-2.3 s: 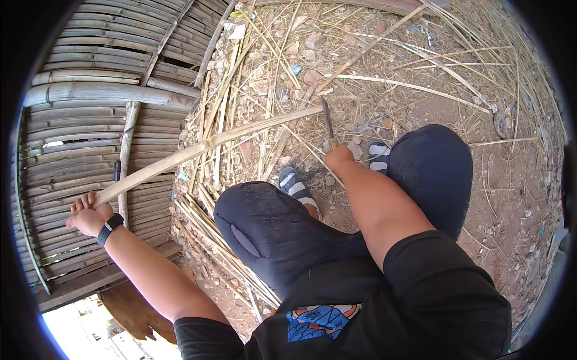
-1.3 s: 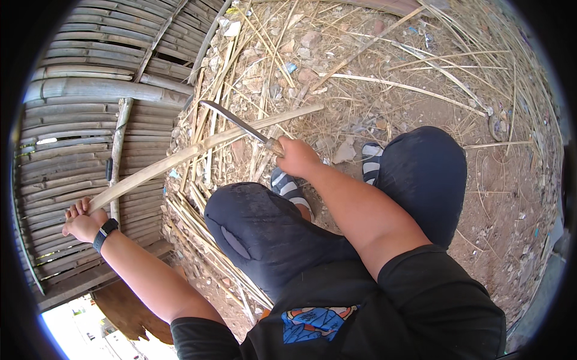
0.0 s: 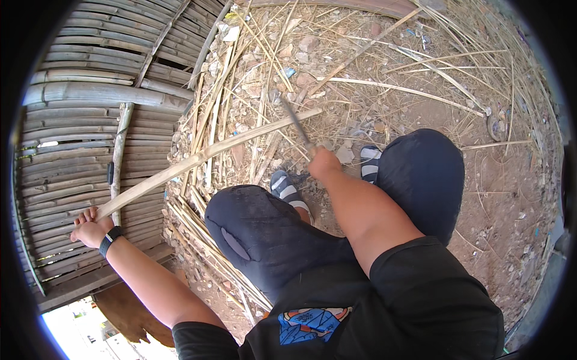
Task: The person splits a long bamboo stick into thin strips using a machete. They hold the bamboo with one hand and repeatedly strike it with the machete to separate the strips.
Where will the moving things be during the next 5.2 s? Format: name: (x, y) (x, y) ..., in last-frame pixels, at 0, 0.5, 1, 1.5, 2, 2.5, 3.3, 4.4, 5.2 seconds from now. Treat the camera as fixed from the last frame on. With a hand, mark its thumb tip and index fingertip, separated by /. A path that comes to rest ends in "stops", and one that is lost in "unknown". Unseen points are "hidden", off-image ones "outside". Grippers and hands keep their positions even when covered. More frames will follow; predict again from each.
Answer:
long bamboo strip: (199, 157) (195, 163) (186, 176) (190, 176) (192, 180) (194, 179) (189, 178) (190, 144) (179, 144)
machete with wooden handle: (299, 129) (268, 138) (306, 142) (309, 143) (312, 145) (246, 158) (244, 153) (229, 126) (179, 140)
left hand: (70, 237)/(79, 220) (65, 247)/(74, 232) (59, 253)/(67, 237) (68, 256)/(74, 236) (72, 258)/(80, 243) (74, 262)/(79, 242) (66, 257)/(72, 245) (26, 225)/(37, 211) unknown
right hand: (312, 163)/(320, 156) (301, 167)/(303, 155) (306, 170)/(308, 171) (310, 172)/(313, 174) (314, 171)/(320, 169) (283, 180)/(284, 173) (277, 180)/(280, 172) (266, 162)/(259, 153) (233, 172)/(228, 162)

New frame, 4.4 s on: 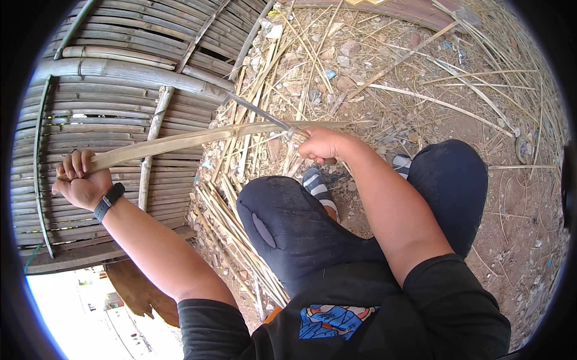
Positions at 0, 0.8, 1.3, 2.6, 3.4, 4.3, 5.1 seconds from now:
long bamboo strip: (231, 131) (221, 129) (228, 125) (231, 123) (231, 119) (234, 115) (230, 122)
machete with wooden handle: (271, 119) (222, 126) (229, 121) (289, 119) (294, 117) (270, 108) (251, 119)
left hand: (50, 185)/(64, 174) (40, 186)/(56, 171) (37, 176)/(51, 152) (43, 161)/(57, 143) (41, 163)/(56, 134) (28, 156)/(47, 124) (44, 164)/(62, 133)
right hand: (304, 156)/(297, 148) (272, 161)/(268, 152) (267, 158)/(263, 146) (302, 160)/(304, 153) (301, 157)/(305, 154) (290, 154)/(295, 146) (274, 162)/(277, 153)

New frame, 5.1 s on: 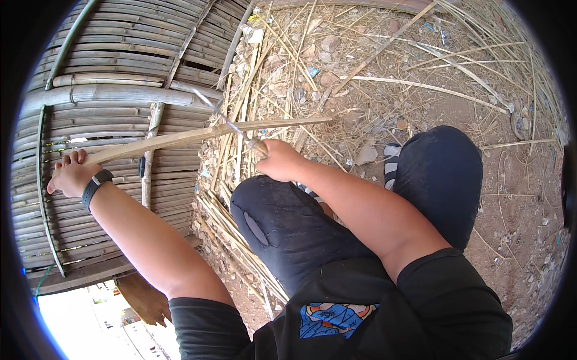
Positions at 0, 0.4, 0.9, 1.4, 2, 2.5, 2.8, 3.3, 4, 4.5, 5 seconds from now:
long bamboo strip: (215, 131) (213, 124) (212, 111) (207, 118) (207, 120) (202, 120) (204, 127) (205, 125) (211, 122) (212, 131) (211, 135)
machete with wooden handle: (234, 127) (303, 123) (304, 128) (283, 131) (245, 126) (217, 128) (239, 122) (227, 120) (215, 127) (225, 133) (218, 128)
left hand: (48, 189)/(61, 160) (43, 173)/(56, 141) (55, 128)/(54, 134) (55, 148)/(59, 144) (47, 158)/(60, 137) (48, 166)/(62, 135) (49, 178)/(61, 145) (42, 176)/(57, 141) (39, 175)/(55, 139) (47, 187)/(61, 158) (43, 195)/(56, 169)
right hand: (260, 165)/(263, 157) (308, 157)/(311, 152) (304, 158)/(307, 154) (299, 167)/(303, 159) (274, 166)/(274, 159) (257, 165)/(255, 158) (272, 156)/(272, 148) (258, 158)/(261, 149) (257, 162)/(254, 150) (266, 166)/(265, 153) (257, 165)/(258, 155)

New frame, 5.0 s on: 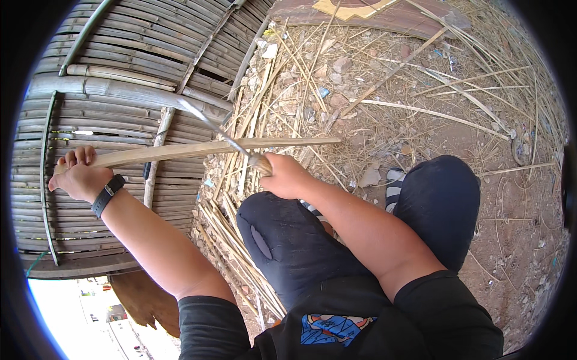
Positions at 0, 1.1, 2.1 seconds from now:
long bamboo strip: (224, 147) (231, 150) (124, 134)
machete with wooden handle: (231, 140) (263, 143) (354, 44)
left hand: (48, 181)/(65, 158) (51, 206)/(63, 176) (71, 323)/(72, 317)
right hand: (265, 180)/(267, 170) (293, 181)/(296, 174) (361, 93)/(367, 93)

